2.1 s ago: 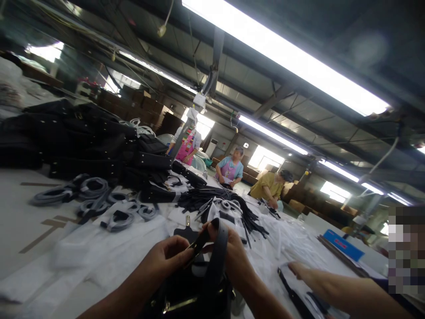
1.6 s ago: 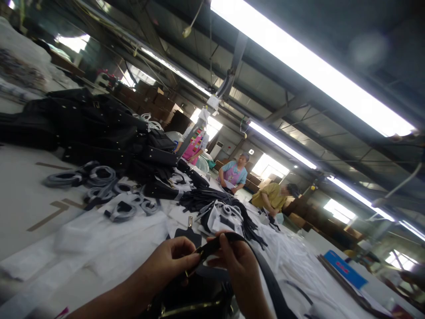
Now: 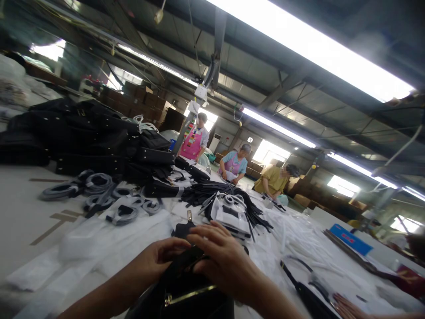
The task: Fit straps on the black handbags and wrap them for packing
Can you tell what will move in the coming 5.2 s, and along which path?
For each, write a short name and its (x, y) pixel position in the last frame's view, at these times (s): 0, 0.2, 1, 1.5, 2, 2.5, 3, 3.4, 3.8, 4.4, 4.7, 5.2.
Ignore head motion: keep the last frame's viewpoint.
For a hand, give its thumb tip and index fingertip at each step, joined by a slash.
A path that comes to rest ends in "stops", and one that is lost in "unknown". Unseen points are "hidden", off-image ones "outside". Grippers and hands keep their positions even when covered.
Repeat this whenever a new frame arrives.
black handbag with gold zipper: (188, 289) (187, 300) (192, 288) (193, 291) (186, 294) (186, 304) (184, 308) (182, 309) (182, 310) (177, 311) (177, 314) (181, 312)
black strap with gold buckle: (183, 261) (236, 247) (221, 210) (188, 227) (193, 266) (181, 278) (176, 283) (175, 284) (175, 281) (175, 281) (173, 284) (177, 271)
left hand: (191, 265)/(195, 249) (194, 273)/(195, 257) (177, 285)/(185, 258) (172, 282)/(178, 259) (171, 288)/(172, 268) (172, 292)/(179, 277) (173, 295)/(178, 278) (173, 297)/(178, 278) (172, 295)/(176, 273) (173, 295)/(178, 280) (175, 292)/(178, 282) (167, 297)/(172, 275)
right hand: (192, 266)/(185, 243) (173, 278)/(157, 275) (235, 147)/(227, 143) (191, 228)/(191, 235) (208, 251)/(217, 264) (188, 287)/(180, 272) (185, 290)/(180, 279) (184, 291)/(178, 277) (187, 286)/(180, 286) (175, 297)/(176, 276) (176, 289)/(175, 283) (179, 283)/(180, 283)

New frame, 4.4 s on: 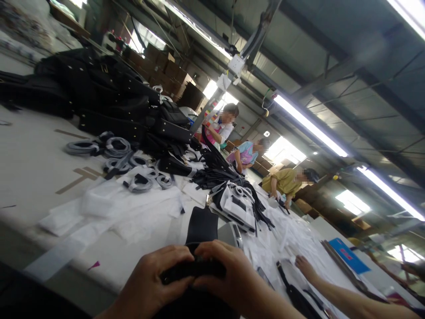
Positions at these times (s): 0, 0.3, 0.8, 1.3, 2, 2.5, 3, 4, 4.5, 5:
black handbag with gold zipper: (194, 300) (194, 302) (196, 299) (195, 298) (192, 300) (191, 304) (193, 304) (211, 289) (223, 294) (217, 302)
black strap with gold buckle: (193, 268) (191, 270) (193, 257) (188, 262) (190, 257) (180, 281) (184, 277) (201, 258) (210, 233) (197, 257)
left hand: (188, 279)/(195, 267) (190, 277)/(195, 268) (181, 278)/(188, 259) (176, 290)/(182, 273) (181, 285)/(189, 271) (174, 294)/(181, 280) (175, 291)/(183, 276) unknown
right hand: (193, 285)/(194, 263) (196, 279)/(193, 270) (198, 272)/(196, 269) (189, 279)/(192, 275) (193, 275)/(192, 280) (185, 285)/(191, 286) (201, 279)/(199, 275) (224, 273)/(225, 232) (216, 277)/(211, 251) (218, 275)/(216, 243)

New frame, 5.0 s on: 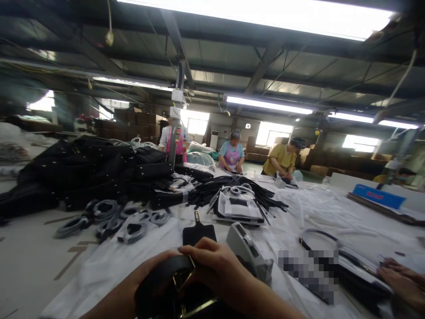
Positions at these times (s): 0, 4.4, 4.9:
black handbag with gold zipper: (194, 300) (191, 290) (207, 292)
black strap with gold buckle: (167, 269) (147, 302) (183, 289)
right hand: (188, 275)/(179, 249) (216, 290)/(199, 244) (243, 313)/(217, 260)

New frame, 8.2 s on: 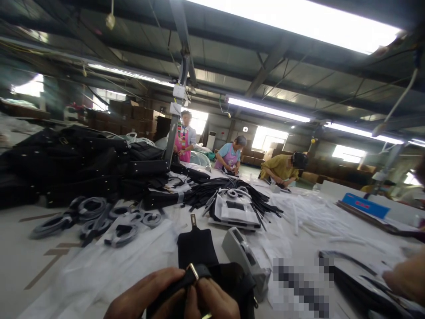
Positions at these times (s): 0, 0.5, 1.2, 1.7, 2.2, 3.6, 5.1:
black handbag with gold zipper: hidden hidden (206, 310) (197, 317) (197, 314) (214, 316) outside
black strap with gold buckle: hidden hidden (185, 263) (187, 265) (186, 259) (180, 261) (185, 285)

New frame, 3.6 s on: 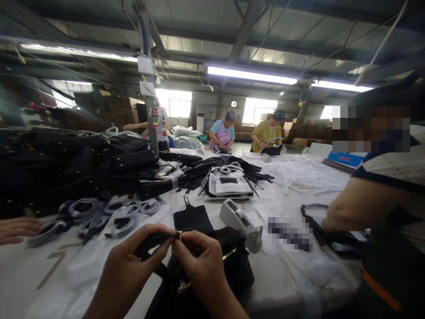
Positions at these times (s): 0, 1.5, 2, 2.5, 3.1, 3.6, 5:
black handbag with gold zipper: (206, 273) (185, 298) (180, 302) outside (154, 315) (165, 305) (210, 247)
black strap with gold buckle: (169, 237) (180, 255) (178, 260) (177, 268) (162, 255) (175, 240) (210, 212)
left hand: (170, 240)/(169, 234) outside outside/(152, 318) (144, 316)/(156, 311) (119, 283)/(134, 276) (141, 284)/(154, 277) (183, 226)/(183, 209)
right hand: (174, 242)/(171, 244) (195, 222)/(206, 210) (196, 230)/(217, 201) (158, 288)/(169, 282) (162, 247)/(175, 259) (164, 253)/(173, 264) unknown

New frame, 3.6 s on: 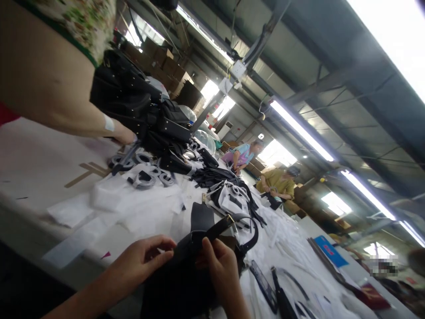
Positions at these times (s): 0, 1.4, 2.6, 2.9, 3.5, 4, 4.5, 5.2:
black handbag with gold zipper: (189, 282) (238, 258) (227, 256) (227, 256) (222, 257) (228, 263) (234, 264) (222, 271)
black strap with gold buckle: (212, 232) (246, 228) (228, 231) (230, 231) (222, 235) (230, 244) (233, 242) (229, 240)
left hand: (176, 250)/(178, 250) (228, 227)/(225, 210) (221, 242)/(228, 228) (220, 243)/(224, 230) (224, 241)/(220, 226) (227, 256)/(234, 241) (225, 250)/(233, 241) (221, 253)/(224, 236)

